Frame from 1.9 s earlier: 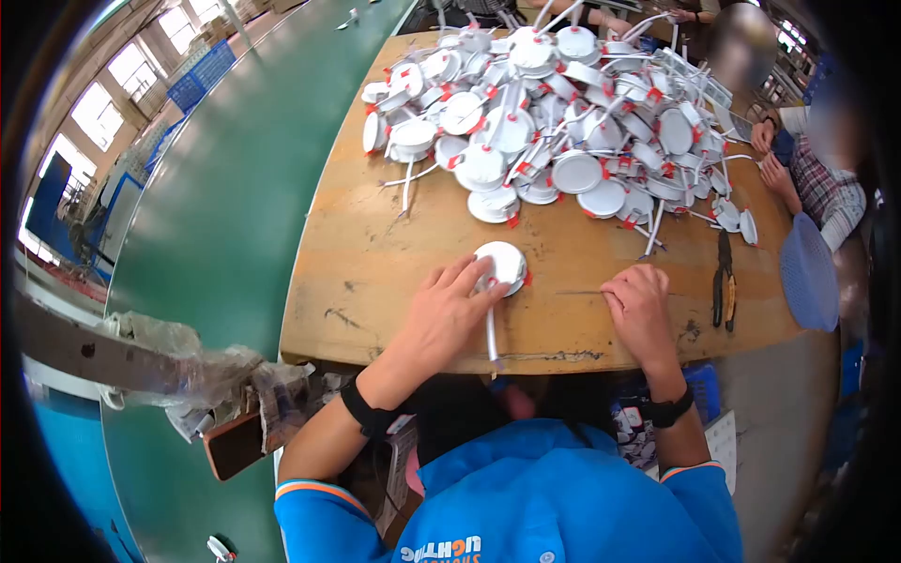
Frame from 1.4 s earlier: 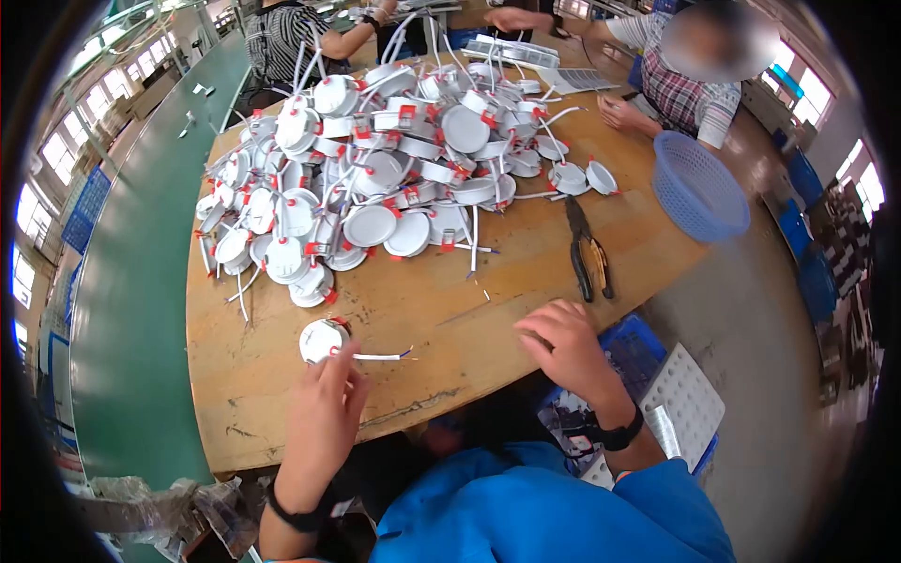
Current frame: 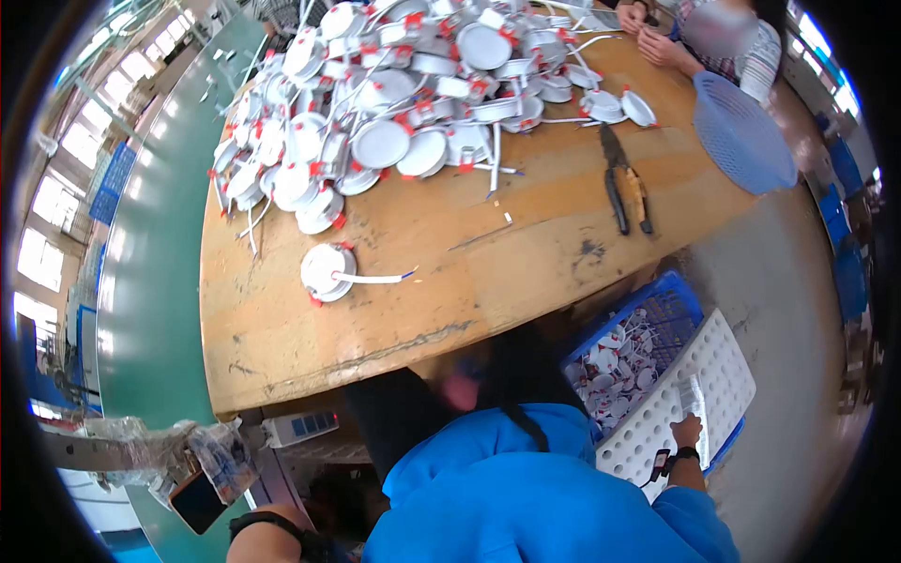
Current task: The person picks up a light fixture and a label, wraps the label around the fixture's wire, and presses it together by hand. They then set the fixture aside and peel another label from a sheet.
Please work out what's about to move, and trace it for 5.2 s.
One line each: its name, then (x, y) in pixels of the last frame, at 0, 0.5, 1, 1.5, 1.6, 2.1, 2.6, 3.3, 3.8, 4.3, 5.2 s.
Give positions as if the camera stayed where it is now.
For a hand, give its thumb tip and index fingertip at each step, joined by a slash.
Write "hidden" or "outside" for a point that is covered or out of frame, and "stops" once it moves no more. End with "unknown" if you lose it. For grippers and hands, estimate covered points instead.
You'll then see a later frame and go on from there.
round white light fixture with red clips and wire: (328, 272) (329, 268) (275, 259) stops
sheet of silver labels: (693, 408) (702, 418) (700, 420) (737, 421) (794, 339) (330, 317) (294, 319) (277, 199) (309, 305) (285, 330) (339, 301)
left hand: outside (339, 283)/(342, 255) (294, 275)/(270, 244) (320, 364)/(310, 338) (354, 377)/(356, 350) (262, 342)/(306, 323) (287, 320)/(317, 315) (353, 422)/(203, 299) (317, 336)/(302, 297) (355, 399)/(352, 358) (298, 361)/(294, 368)
right hand: (673, 427)/(688, 418) (680, 423)/(680, 421) (678, 430)/(688, 430) (749, 401)/(751, 408) (773, 352)/(775, 358) (352, 380)/(348, 371) (407, 318)/(367, 268) (253, 177)/(270, 126) (437, 344)/(383, 250) (440, 357)/(421, 340) (483, 281)/(501, 275)

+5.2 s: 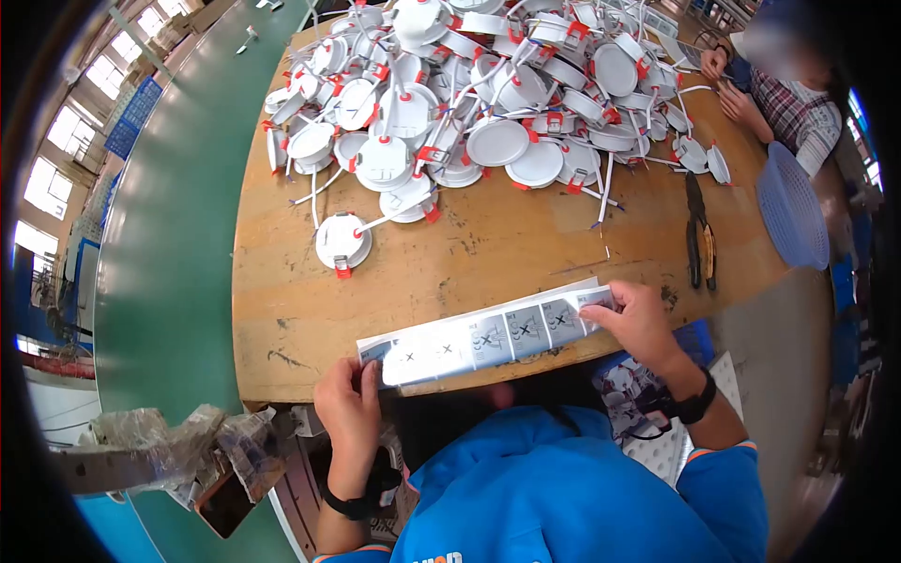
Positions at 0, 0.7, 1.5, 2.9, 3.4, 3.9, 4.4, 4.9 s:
sheet of silver labels: (489, 338) (489, 332) (487, 331) (467, 339) stops
right hand: (585, 313)/(597, 308) (579, 297)/(602, 297) (580, 296)/(601, 297) (582, 290)/(597, 294) (558, 315)/(523, 313) (560, 323)/(530, 318) (533, 342)/(496, 338) (539, 342)/(495, 352)

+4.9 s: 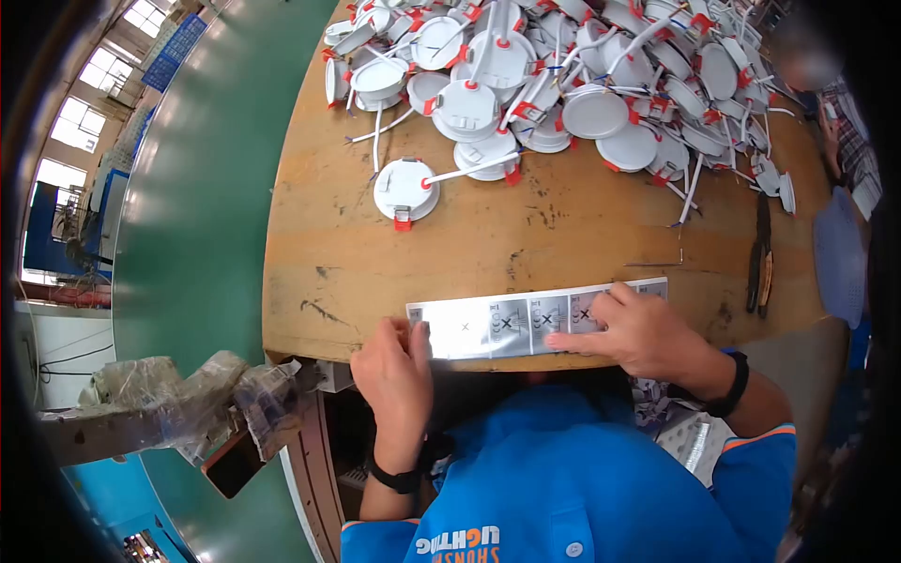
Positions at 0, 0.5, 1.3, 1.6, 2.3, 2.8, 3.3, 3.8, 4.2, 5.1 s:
sheet of silver labels: (535, 322) (535, 323) (557, 322) (545, 324) (551, 324) (543, 324) (543, 321) (554, 323) (540, 418) (597, 471)
left hand: (422, 329)/(407, 333) (593, 394)/(576, 314) (512, 401)/(485, 325) (397, 385)/(347, 335) (585, 365)/(597, 341) (584, 363)/(589, 337) (586, 363)/(590, 344) (592, 359)/(594, 343) (596, 430)/(601, 411) (576, 447)/(569, 430)
right hand: (606, 339)/(561, 342) (603, 350)/(586, 339) (593, 381)/(618, 313) (597, 376)/(618, 313) (613, 356)/(617, 320) (618, 356)/(620, 333) (623, 353)/(631, 346) (620, 349)/(629, 340) (627, 429)/(649, 419) (669, 466)/(690, 444)

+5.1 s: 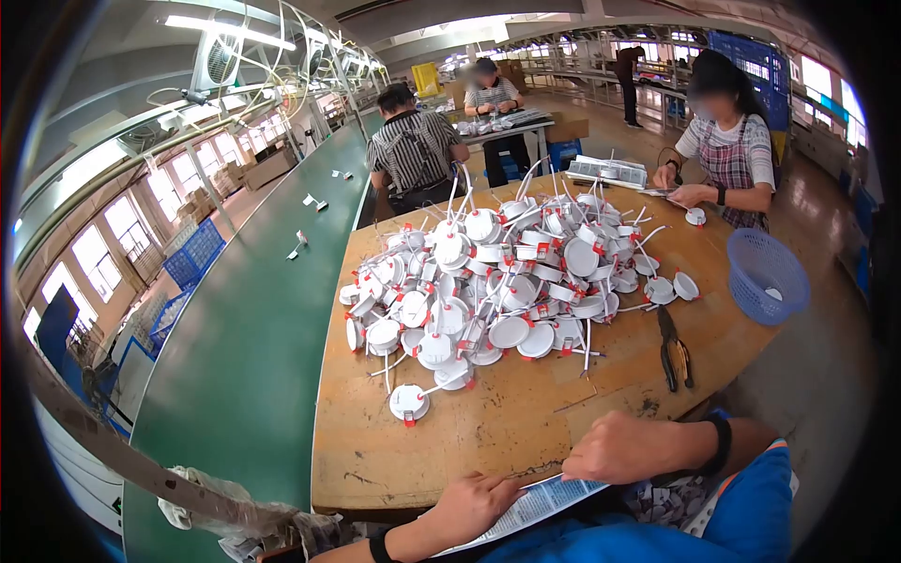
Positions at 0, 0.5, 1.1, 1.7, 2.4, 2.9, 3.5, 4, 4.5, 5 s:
sheet of silver labels: (535, 504) (553, 499) (559, 498) (541, 494) (566, 501) (554, 503) (516, 490) (535, 485) (573, 481) (514, 506)
left hand: (521, 499)/(514, 491) (456, 513)/(454, 507) (559, 487)/(555, 474) (539, 484)/(539, 473) (457, 519)/(463, 513) (576, 493)/(566, 475) (522, 482)/(512, 481) (509, 488)/(509, 478) (461, 488)/(464, 481) (518, 495)/(520, 474)
right hand: (574, 482)/(587, 468) (621, 461)/(633, 452) (581, 479)/(593, 468) (564, 477)/(574, 466) (621, 477)/(637, 465) (593, 479)/(609, 465) (644, 440)/(644, 426) (597, 464)/(607, 456) (648, 449)/(653, 443) (551, 477)/(560, 471)

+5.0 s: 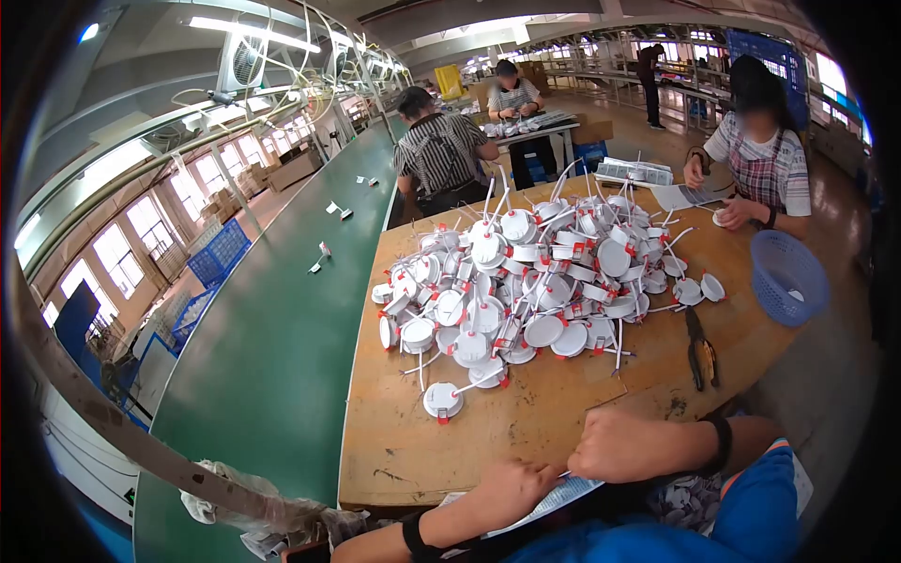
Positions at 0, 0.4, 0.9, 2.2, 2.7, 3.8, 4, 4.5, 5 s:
sheet of silver labels: (549, 501) (493, 499) (532, 500) (656, 390) (625, 406) (639, 406) (661, 401) (663, 379) (639, 329)
pliers with black and orange handles: (700, 345) (700, 345) (700, 345) (700, 345) (700, 345) (708, 340) (739, 337) (719, 345) (744, 334)
left hand: (553, 490)/(555, 470) (491, 497)/(489, 490) (497, 503)/(495, 499) (586, 408)/(588, 394) (566, 406)/(571, 392) (583, 430)/(586, 417) (609, 413)/(611, 400) (619, 382)/(617, 364) (600, 390)/(596, 388)
right hand: (586, 472)/(595, 466) (644, 414)/(644, 402) (589, 473)/(597, 468) (678, 399)/(656, 394) (643, 410)/(626, 407) (707, 363)/(714, 333) (735, 365)/(741, 333) (726, 376)/(726, 342) (744, 370)/(750, 334)

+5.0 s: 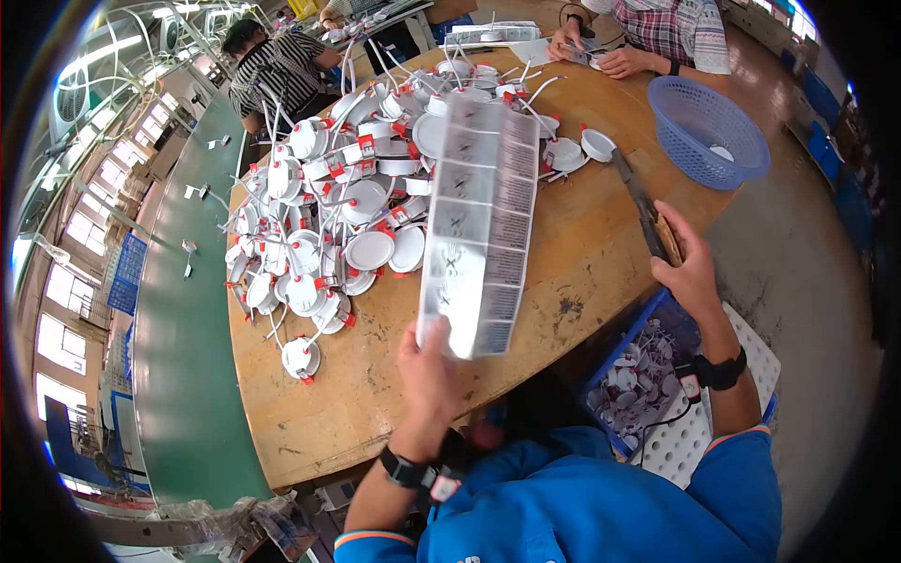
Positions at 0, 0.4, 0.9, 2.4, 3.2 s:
sheet of silver labels: (479, 225) (487, 235) (490, 268) (499, 288) (475, 274)
pliers with black and orange handles: (649, 211) (635, 246) (627, 257) (575, 250) hidden
left hand: (440, 319)/(438, 316) (515, 349)/(513, 327) (568, 299)/(581, 295) outside (389, 408)/(407, 405)
right hand: (658, 260)/(659, 209) (654, 303)/(653, 231) (642, 311)/(636, 252) (469, 262)/(488, 247) (434, 252)/(435, 251)

